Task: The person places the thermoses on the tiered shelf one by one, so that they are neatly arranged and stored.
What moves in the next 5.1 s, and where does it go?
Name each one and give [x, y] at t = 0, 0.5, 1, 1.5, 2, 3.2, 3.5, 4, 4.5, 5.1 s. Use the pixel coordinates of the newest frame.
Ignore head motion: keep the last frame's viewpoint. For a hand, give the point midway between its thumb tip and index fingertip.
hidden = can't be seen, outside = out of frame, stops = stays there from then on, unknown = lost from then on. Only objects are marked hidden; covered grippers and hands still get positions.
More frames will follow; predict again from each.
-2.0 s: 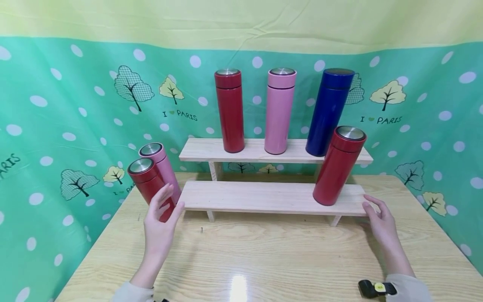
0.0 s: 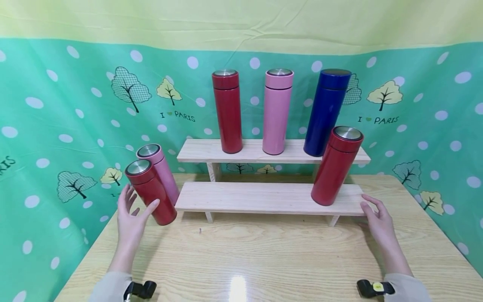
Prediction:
red thermos with steel lid: [152, 192] [152, 192] [152, 192] [152, 192] [146, 193] [143, 188] [152, 186] [170, 182] [191, 176] [214, 169]
left hand: [134, 192] [139, 191] [144, 191] [147, 192] [141, 192] [140, 189] [149, 186] [167, 182] [188, 176] [212, 169]

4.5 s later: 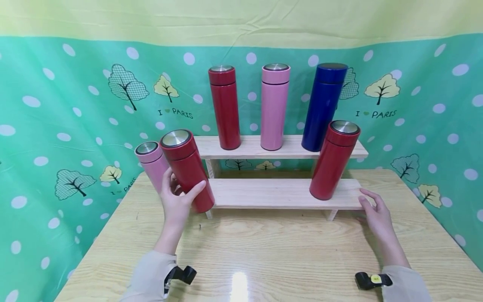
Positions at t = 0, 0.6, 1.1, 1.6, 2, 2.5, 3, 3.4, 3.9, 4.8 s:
red thermos with steel lid: [188, 172] [211, 165] [234, 162] [251, 159] [262, 160] [275, 159] [280, 161] stops
left hand: [186, 173] [210, 165] [230, 162] [248, 160] [260, 159] [273, 158] [277, 160] [278, 161] [275, 162] [242, 166]

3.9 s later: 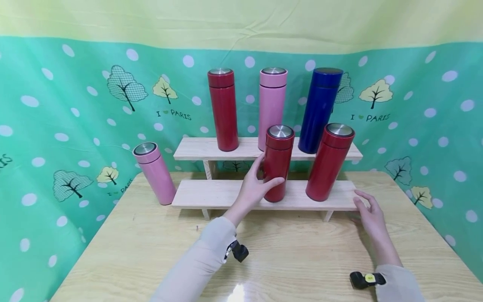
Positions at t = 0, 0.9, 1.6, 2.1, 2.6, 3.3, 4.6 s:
left hand: [272, 163] [240, 167] [208, 173] [180, 181] [153, 187] [138, 182] [148, 170]

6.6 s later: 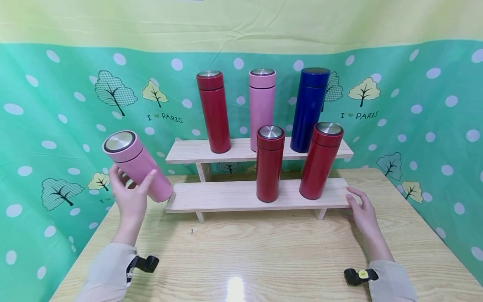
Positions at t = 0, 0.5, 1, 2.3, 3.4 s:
pink thermos with steel lid: [139, 167] [157, 166] [176, 164] [210, 162] [218, 165]
left hand: [134, 164] [153, 163] [171, 162] [205, 157] [213, 159]

